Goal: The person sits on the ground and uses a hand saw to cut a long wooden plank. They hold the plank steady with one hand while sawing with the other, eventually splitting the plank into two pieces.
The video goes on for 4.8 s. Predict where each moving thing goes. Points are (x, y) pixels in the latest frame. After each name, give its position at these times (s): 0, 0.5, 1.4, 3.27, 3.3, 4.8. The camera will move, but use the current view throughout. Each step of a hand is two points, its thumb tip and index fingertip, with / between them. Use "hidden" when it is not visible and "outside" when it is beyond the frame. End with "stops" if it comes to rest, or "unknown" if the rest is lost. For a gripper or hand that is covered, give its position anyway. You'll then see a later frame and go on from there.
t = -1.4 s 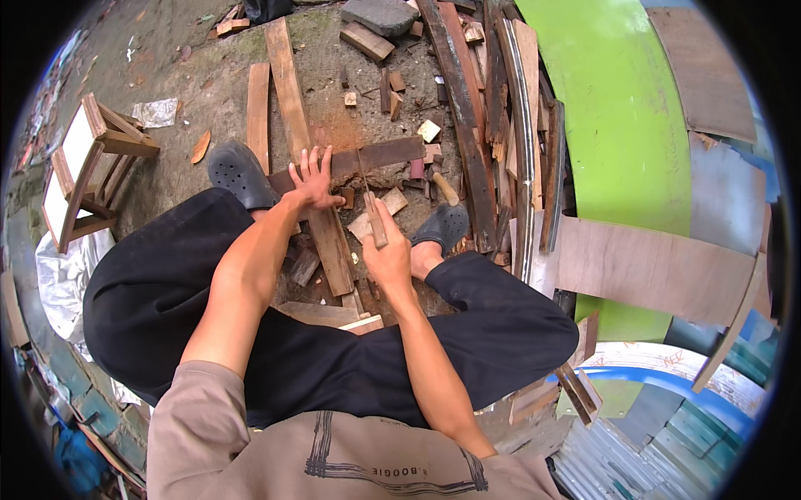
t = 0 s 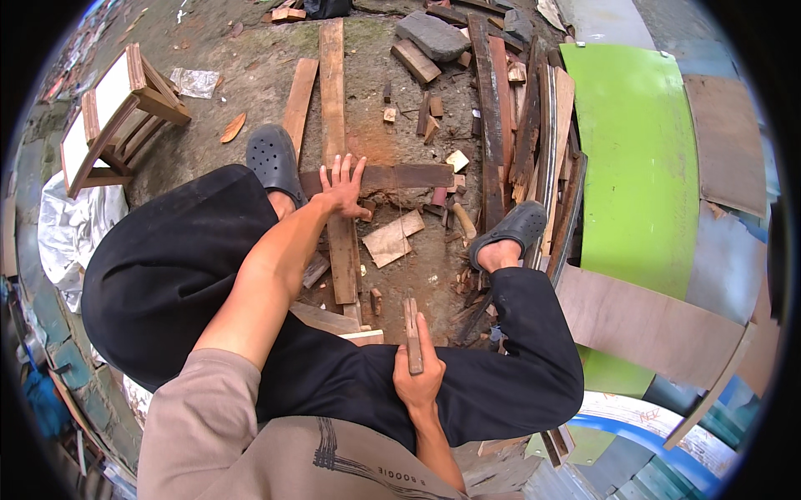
hand saw with wooden handle: (408, 290) (400, 237) (398, 218) (396, 240) (396, 221) (405, 266)
right hand: (405, 348)/(422, 315) (400, 291)/(416, 253) (395, 262)/(411, 225) (392, 297)/(411, 258) (389, 281)/(408, 242) (403, 323)/(419, 288)

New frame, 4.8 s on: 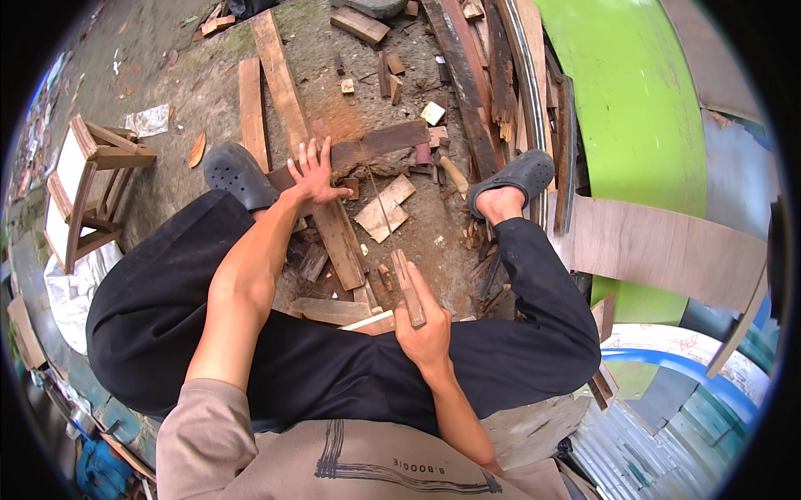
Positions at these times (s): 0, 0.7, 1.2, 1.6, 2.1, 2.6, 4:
hand saw with wooden handle: (393, 242) (371, 185) (367, 171) (370, 181) (369, 170) (373, 178) (376, 208)
right hand: (405, 303)/(413, 262) (379, 242)/(384, 202) (375, 237)/(379, 199) (376, 245)/(381, 202) (373, 224)/(379, 184) (377, 243)/(387, 199) (380, 271)/(391, 223)

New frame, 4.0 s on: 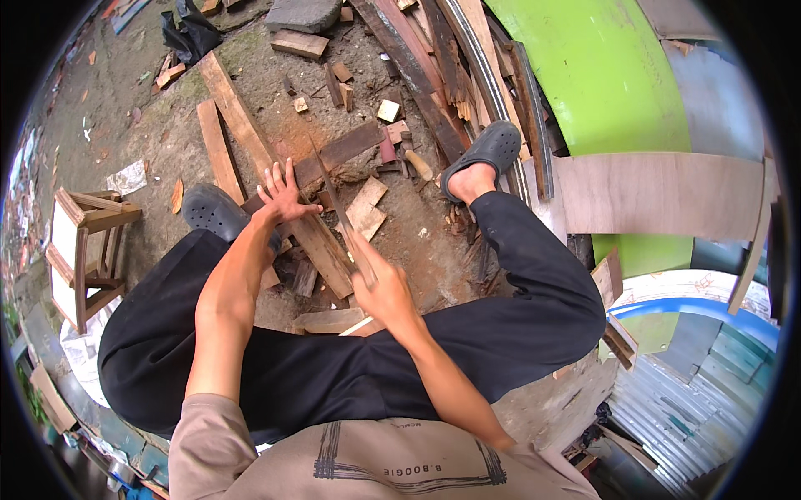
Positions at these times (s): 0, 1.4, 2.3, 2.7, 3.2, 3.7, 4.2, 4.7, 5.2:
hand saw with wooden handle: (342, 215) (353, 234) (370, 252) (393, 248) (308, 119) (343, 212) (333, 186) (329, 176) (326, 178)
right hand: (358, 275)/(358, 227) (373, 300)/(375, 251) (398, 315)/(396, 268) (419, 307)/(421, 258) (293, 163)/(294, 140) (361, 263)/(361, 227) (344, 231)/(346, 191) (347, 226)/(345, 189) (347, 222)/(346, 186)

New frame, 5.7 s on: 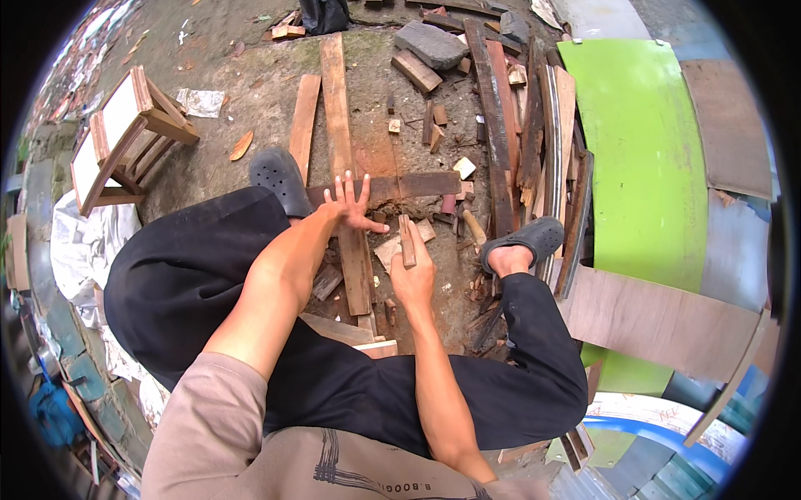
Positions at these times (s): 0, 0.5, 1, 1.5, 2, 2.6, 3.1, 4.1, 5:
hand saw with wooden handle: (402, 209) (403, 207) (400, 205) (400, 206) (413, 256) (485, 287) (417, 258) (409, 259) (410, 264)
right hand: (403, 256)/(414, 222) (402, 259)/(410, 225) (400, 255)/(409, 219) (399, 251)/(408, 219) (418, 297)/(427, 267) (482, 352)/(499, 325) (419, 313)/(434, 280) (409, 318)/(420, 279) (409, 315)/(418, 275)

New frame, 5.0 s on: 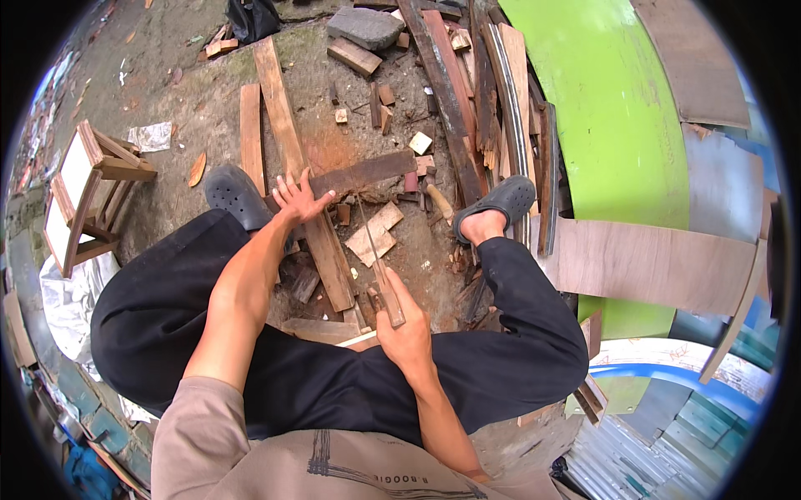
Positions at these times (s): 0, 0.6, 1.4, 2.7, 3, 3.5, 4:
hand saw with wooden handle: (376, 254) (359, 195) (366, 220) (374, 245) (367, 240) (375, 253) (375, 258)
right hand: (384, 305)/(385, 263) (368, 246)/(372, 210) (371, 271)/(376, 230) (382, 306)/(390, 262) (378, 295)/(381, 255) (389, 310)/(390, 269) (383, 304)/(390, 257)

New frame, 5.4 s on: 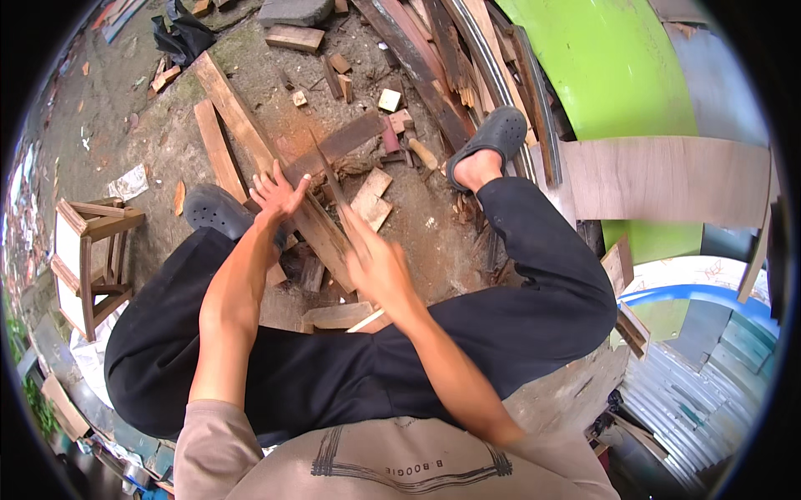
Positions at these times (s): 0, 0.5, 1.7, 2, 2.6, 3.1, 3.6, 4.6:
hand saw with wooden handle: (338, 194) (326, 163) (359, 227) (332, 182) (387, 261) (405, 226) (357, 212) (328, 173)
right hand: (356, 253)/(353, 208) (349, 226)/(344, 186) (378, 284)/(377, 232) (353, 237)/(351, 196) (418, 316)/(413, 274) (442, 296)/(448, 254) (390, 265)/(388, 223) (353, 226)/(349, 185)

